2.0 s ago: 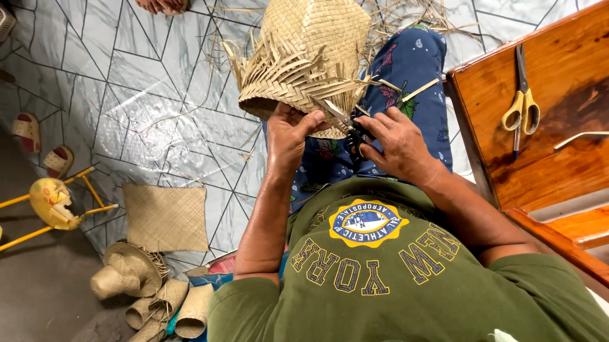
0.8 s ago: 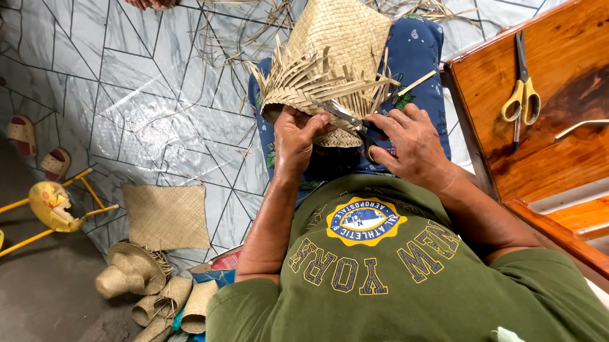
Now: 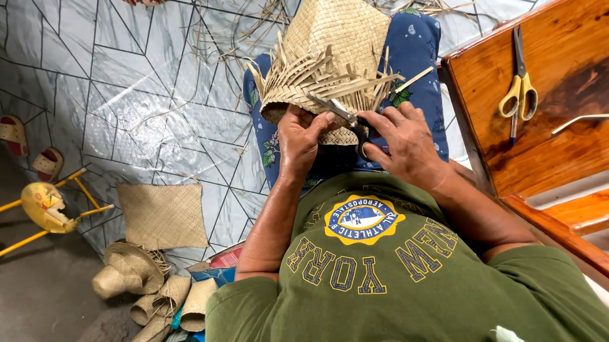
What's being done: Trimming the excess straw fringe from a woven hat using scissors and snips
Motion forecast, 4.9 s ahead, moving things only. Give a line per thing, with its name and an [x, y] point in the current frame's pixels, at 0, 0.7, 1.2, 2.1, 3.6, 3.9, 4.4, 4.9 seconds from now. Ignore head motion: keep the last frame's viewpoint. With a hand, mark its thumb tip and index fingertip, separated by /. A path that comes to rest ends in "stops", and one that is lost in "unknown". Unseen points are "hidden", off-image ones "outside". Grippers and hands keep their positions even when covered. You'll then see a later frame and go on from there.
black-handled scissors: [352, 121] [350, 119] [351, 119] [357, 120] [354, 122] [353, 118] [354, 118] [363, 128]
left hand: [330, 113]/[319, 103] [336, 110]/[327, 105] [338, 110]/[329, 114] [335, 113]/[329, 125] [324, 122]/[325, 124] [339, 109]/[325, 135] [341, 109]/[329, 136] [304, 107]/[312, 116]

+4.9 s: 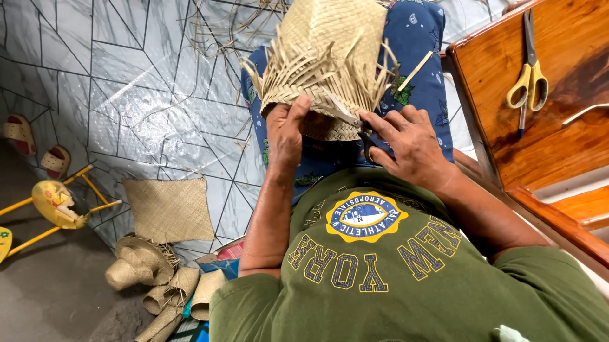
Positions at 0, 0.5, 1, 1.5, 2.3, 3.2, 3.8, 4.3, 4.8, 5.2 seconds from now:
woven straw hat: [324, 65] [319, 60] [318, 66] [319, 67] [333, 71] [330, 50] [290, 32] [293, 46] [307, 47] [305, 54]
black-handled scissors: [360, 125] [362, 124] [353, 134] [354, 133] [356, 124] [354, 114] [326, 107] [335, 110] [341, 110] [343, 113]
left hand: [300, 104]/[308, 112] [308, 111]/[316, 111] [297, 104]/[303, 118] [301, 116]/[299, 116] [325, 123]/[315, 115] [332, 111]/[322, 115] [315, 106]/[301, 121] [313, 101]/[299, 96] [328, 107]/[316, 102] [328, 109]/[315, 105]
right hand: [367, 145]/[363, 111] [370, 146]/[367, 106] [360, 156]/[354, 120] [364, 157]/[357, 120] [365, 147]/[357, 111] [358, 139]/[357, 98] [330, 131]/[327, 92] [340, 129]/[336, 97] [345, 135]/[346, 95] [345, 134]/[345, 98]

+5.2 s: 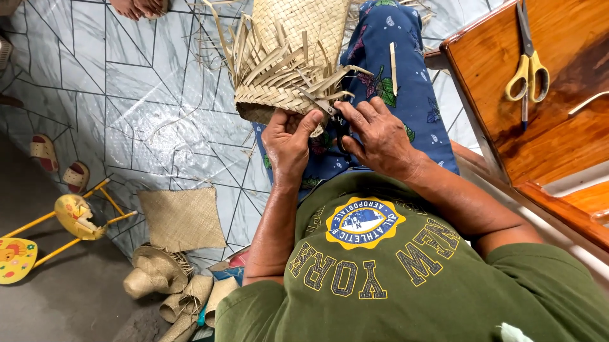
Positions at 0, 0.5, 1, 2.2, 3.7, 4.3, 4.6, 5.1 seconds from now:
woven straw hat: [293, 59] [301, 59] [302, 57] [304, 61] [317, 62] [310, 61] stops
black-handled scissors: [334, 114] [337, 114] [340, 117] [346, 117] [355, 110] [349, 109] [350, 108] [362, 129]
left hand: [319, 111]/[306, 108] [313, 111]/[312, 116] [325, 109]/[321, 113] [330, 108]/[323, 107] [329, 110]/[331, 117] [334, 110]/[330, 117] [332, 111]/[330, 117] [319, 104]/[310, 103]
right hand: [338, 135]/[335, 99] [343, 140]/[339, 100] [350, 147]/[344, 103] [350, 141]/[347, 106] [361, 135]/[363, 93] [355, 133]/[353, 95] [357, 129]/[353, 97] [373, 151]/[368, 117]

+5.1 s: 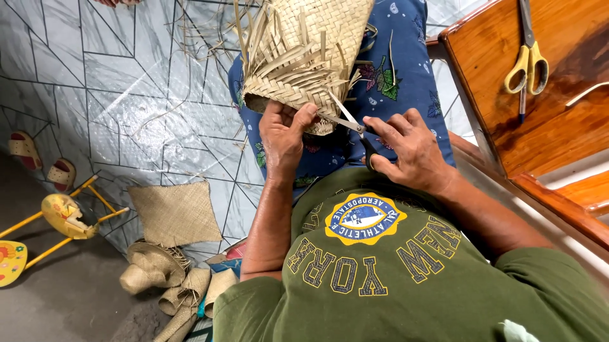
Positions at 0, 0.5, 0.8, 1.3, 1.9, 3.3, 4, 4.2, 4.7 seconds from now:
woven straw hat: [306, 57] [314, 61] [314, 63] [313, 62] [316, 59] [294, 46] stops
black-handled scissors: [360, 129] [351, 121] [349, 114] [350, 111] [349, 111] [336, 109] [335, 112] [338, 109] [342, 106]
left hand: [315, 105]/[305, 102] [329, 116]/[319, 107] [335, 113]/[326, 110] [337, 107]/[327, 113] [327, 109]/[323, 119] [325, 113]/[318, 123] [311, 105]/[309, 107] [314, 106]/[314, 112] [325, 103]/[322, 118]
right hand: [371, 151]/[366, 117] [360, 145]/[356, 109] [355, 138]/[352, 101] [353, 135]/[351, 100] [355, 134]/[353, 93] [341, 137]/[338, 96] [340, 133]/[337, 95] [343, 133]/[342, 93] [347, 127]/[345, 92]

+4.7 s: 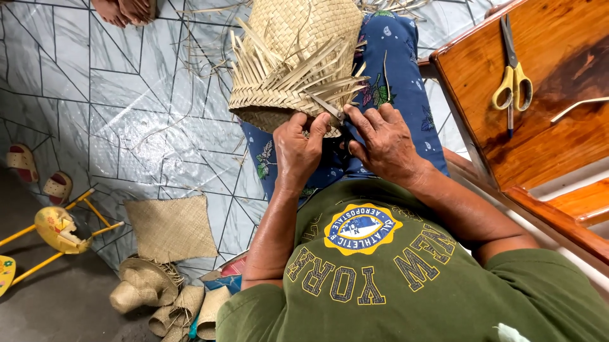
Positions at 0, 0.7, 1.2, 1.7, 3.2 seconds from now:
left hand: [325, 115]/[322, 129] [322, 118]/[316, 132] [334, 121]/[323, 134] [339, 118]/[326, 132] [329, 112]/[325, 126]

